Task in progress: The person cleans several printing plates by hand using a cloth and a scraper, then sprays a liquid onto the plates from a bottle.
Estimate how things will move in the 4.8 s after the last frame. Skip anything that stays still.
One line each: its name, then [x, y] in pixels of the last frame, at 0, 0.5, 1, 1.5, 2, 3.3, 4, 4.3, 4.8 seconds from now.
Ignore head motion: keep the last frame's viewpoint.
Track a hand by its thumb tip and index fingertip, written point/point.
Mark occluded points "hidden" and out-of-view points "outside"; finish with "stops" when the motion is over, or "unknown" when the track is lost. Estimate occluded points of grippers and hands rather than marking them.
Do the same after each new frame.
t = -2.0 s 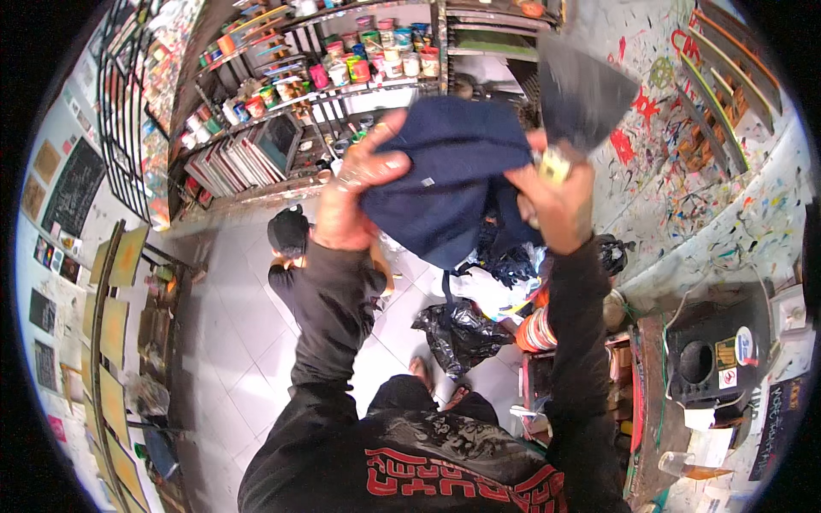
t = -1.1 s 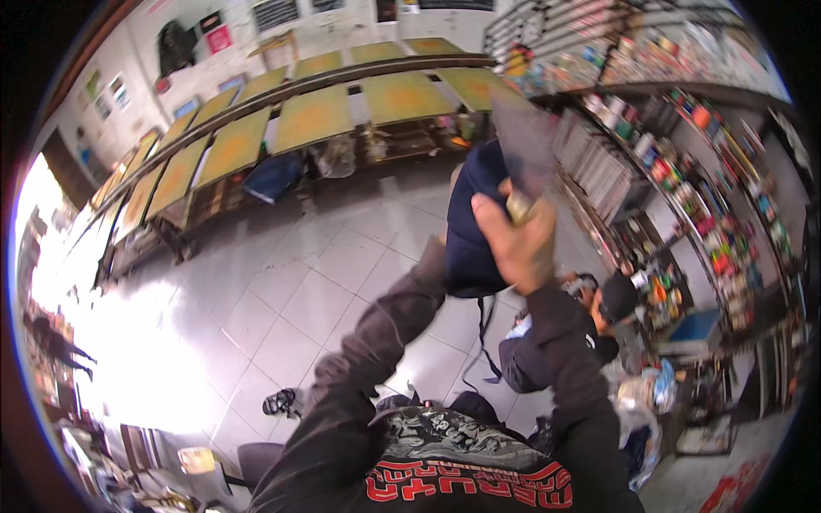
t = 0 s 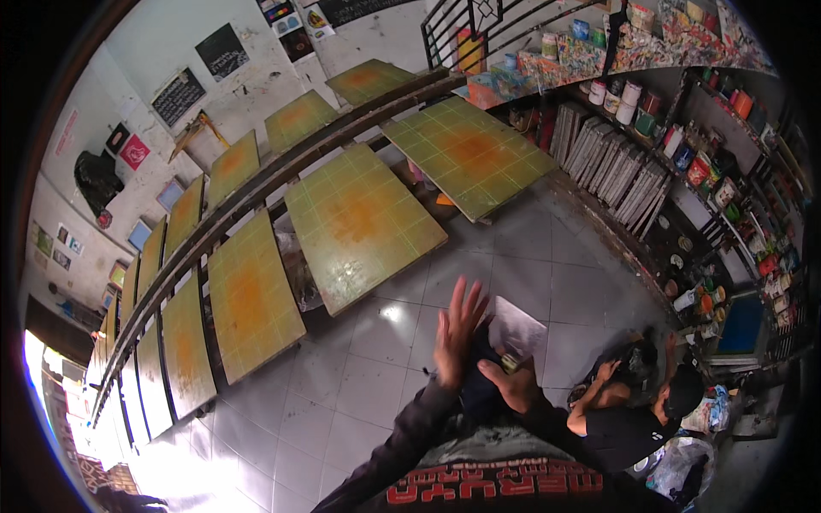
navy blue cloth: [482, 372] [562, 179] [613, 85] [561, 33] [512, 17] [389, 33] [314, 55] [283, 66] [236, 90]
metal scraper with cream handle: [516, 339] [628, 173] [617, 71] [577, 12] outside [381, 19] [301, 52] [271, 55] [225, 80]
left hand: [440, 314]/[466, 281] [488, 95]/[533, 82] [580, 58]/[599, 57] [523, 30]/[527, 25] [524, 36]/[521, 46] [382, 25]/[383, 35] [311, 56]/[312, 60] [281, 63]/[286, 72] [229, 93]/[230, 97]
right hand: [481, 366]/[494, 351] [579, 176]/[585, 180] [607, 61]/[611, 68] [557, 15]/[556, 15] [501, 1]/[501, 5] [383, 25]/[382, 29] [309, 53]/[308, 55] [275, 59]/[275, 59] [228, 84]/[228, 85]

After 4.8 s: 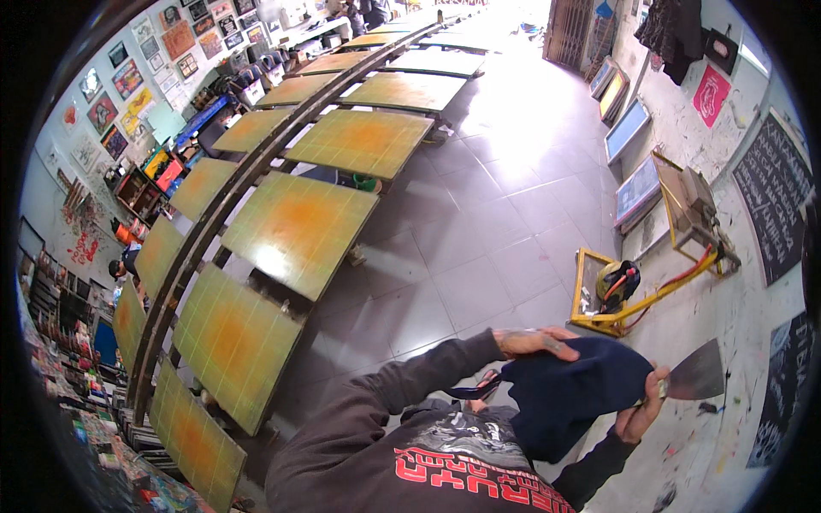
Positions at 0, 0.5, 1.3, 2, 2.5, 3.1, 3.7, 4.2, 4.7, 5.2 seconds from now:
navy blue cloth: [575, 389] [559, 212] [502, 90] [483, 85] [483, 77] [494, 69] [483, 71] [480, 72] [479, 73] [489, 75]
metal scraper with cream handle: [688, 377] [614, 132] [555, 84] [485, 72] [442, 59] [480, 57] [461, 58] [469, 58] [427, 54] [444, 42]
left hand: [572, 357]/[580, 352] [519, 227]/[523, 235] [508, 89]/[512, 93] [473, 86]/[476, 88] [477, 77]/[480, 79] [489, 69]/[492, 71] [478, 71]/[482, 72] [476, 74]/[480, 71] [473, 74]/[479, 72] [488, 73]/[490, 74]
right hand: [652, 377]/[651, 380] [591, 146]/[594, 153] [558, 87]/[554, 89] [490, 74]/[486, 73] [444, 59]/[443, 61] [487, 56]/[480, 57] [469, 57]/[463, 58] [476, 57]/[469, 58] [432, 53]/[427, 53] [456, 41]/[447, 41]

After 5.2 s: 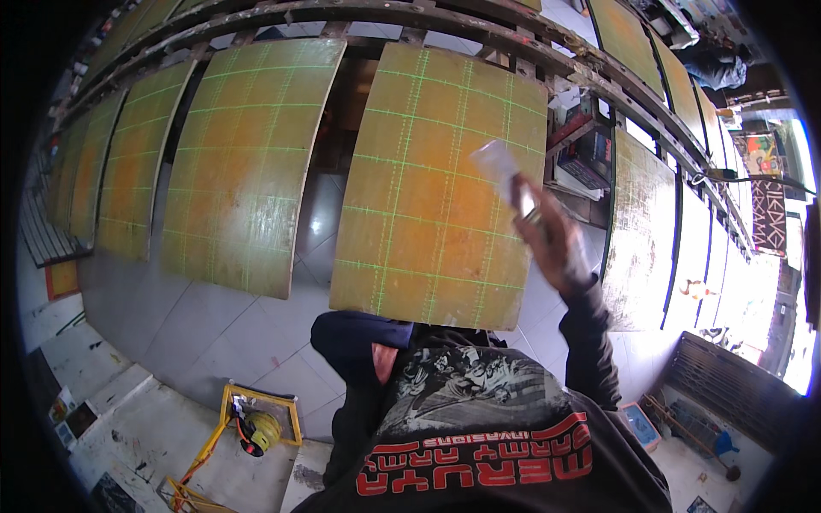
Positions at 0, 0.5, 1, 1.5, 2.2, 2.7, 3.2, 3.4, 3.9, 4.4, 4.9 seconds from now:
navy blue cloth: [357, 341] [391, 374] [449, 355] [444, 316] [375, 291] [274, 320] [312, 309] [335, 308] [261, 326] [346, 289] [366, 284]
metal scraper with cream handle: [504, 176] [472, 369] [528, 295] [428, 283] [453, 294] [502, 342] [396, 295] [403, 273] [513, 322] [505, 307] [526, 256]
left hand: [359, 341]/[385, 338] [377, 396]/[380, 378] [441, 367]/[445, 340] [458, 322]/[450, 302] [342, 284]/[351, 271] [238, 329]/[244, 314] [322, 318]/[306, 304] [339, 342]/[338, 327] [312, 356]/[294, 344] [373, 279]/[360, 271] [372, 277]/[359, 271]
right hand: [518, 225]/[528, 182] [486, 354]/[476, 367] [546, 326]/[558, 281] [488, 335]/[486, 263] [474, 343]/[479, 305] [509, 371]/[515, 357] [426, 349]/[426, 312] [432, 327]/[432, 293] [521, 353]/[533, 320] [509, 336]/[509, 313] [528, 291]/[528, 270]

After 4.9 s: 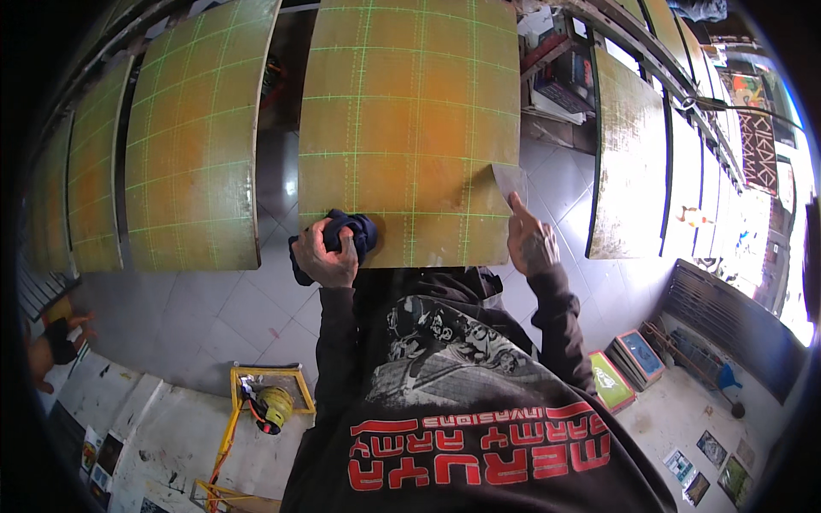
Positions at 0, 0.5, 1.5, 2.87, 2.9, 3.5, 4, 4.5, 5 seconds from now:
metal scraper with cream handle: [511, 186] [517, 179] [512, 257] [518, 82] [517, 72] [522, 90] [526, 117] [517, 55] [455, 50]
left hand: [346, 231]/[332, 227] [347, 231]/[333, 227] [334, 225]/[316, 221] [349, 244]/[335, 242] [350, 244]/[334, 241] [352, 247]/[336, 245] [347, 243]/[334, 243] [349, 246]/[334, 242] [354, 245]/[344, 246]
right hand: [518, 224]/[515, 201] [536, 209]/[531, 189] [521, 300]/[521, 274] [528, 113]/[526, 102] [528, 102]/[525, 91] [534, 104]/[530, 91] [541, 146]/[538, 129] [525, 75]/[520, 65] [480, 76]/[467, 54]

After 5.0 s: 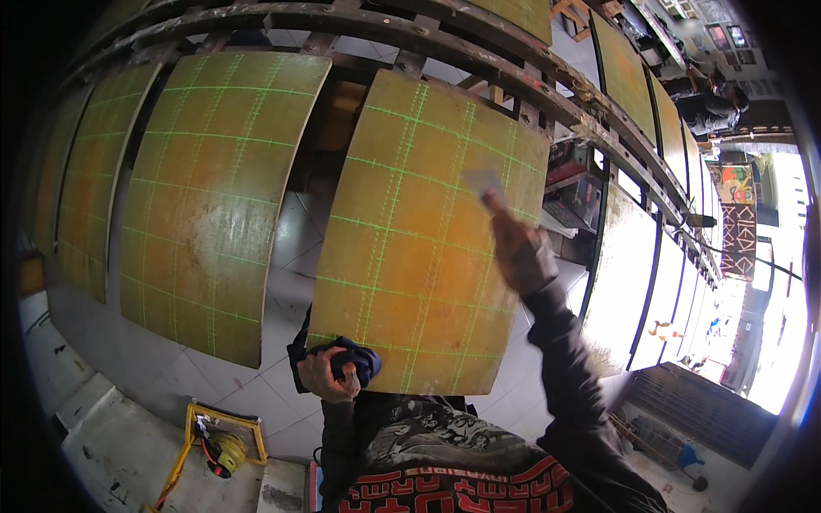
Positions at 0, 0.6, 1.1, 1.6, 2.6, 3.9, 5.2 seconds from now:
navy blue cloth: [344, 360] [312, 357] [439, 447] [495, 367] [461, 356] [500, 420] [546, 396]
metal scraper with cream handle: [486, 187] [378, 362] [551, 384] [569, 381] [605, 180] [618, 383] [655, 276]
left hand: [354, 363]/[340, 355] [292, 352]/[295, 333] [404, 472]/[421, 457] [467, 365]/[459, 364] [436, 373]/[419, 368] [499, 443]/[486, 424] [533, 388]/[540, 378]
right hand: [504, 222]/[496, 194] [407, 350]/[421, 383] [542, 403]/[548, 385] [558, 394]/[561, 380] [601, 183]/[600, 185] [608, 393]/[612, 382] [655, 287]/[650, 274]

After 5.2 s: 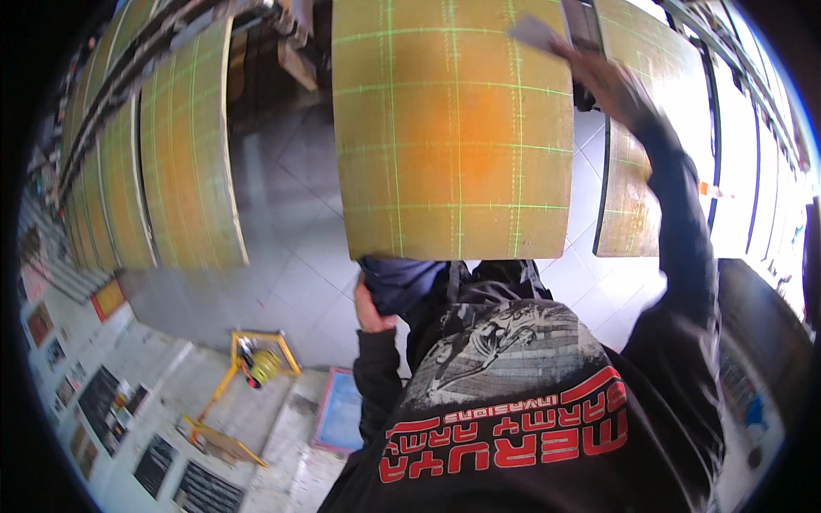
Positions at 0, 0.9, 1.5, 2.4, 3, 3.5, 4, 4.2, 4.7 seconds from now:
navy blue cloth: [400, 285] [422, 328] [380, 329] [416, 341] [492, 323] [518, 335] [565, 358] [600, 294] [618, 233]
metal scraper with cream handle: [539, 36] [548, 239] [333, 255] [520, 332] [682, 248] [656, 218] stops
spray bottle of orange liquid: [707, 190] [707, 190] [707, 190] [707, 190] [707, 190] [707, 190] [685, 160] [706, 179] [696, 232]
left hand: [364, 270]/[380, 256] [407, 341]/[407, 330] [372, 346]/[370, 328] [416, 376]/[411, 361] [466, 361]/[473, 334] [497, 363]/[500, 341] [555, 383]/[550, 364] [603, 301]/[595, 287] [647, 222]/[602, 225]
right hand: [578, 64]/[559, 45] [593, 241]/[568, 228] [366, 244]/[339, 248] [535, 311]/[551, 330] [676, 264]/[683, 241] [666, 203]/[710, 186] [676, 128]/[694, 114] [694, 149]/[699, 124] [682, 200]/[679, 196]

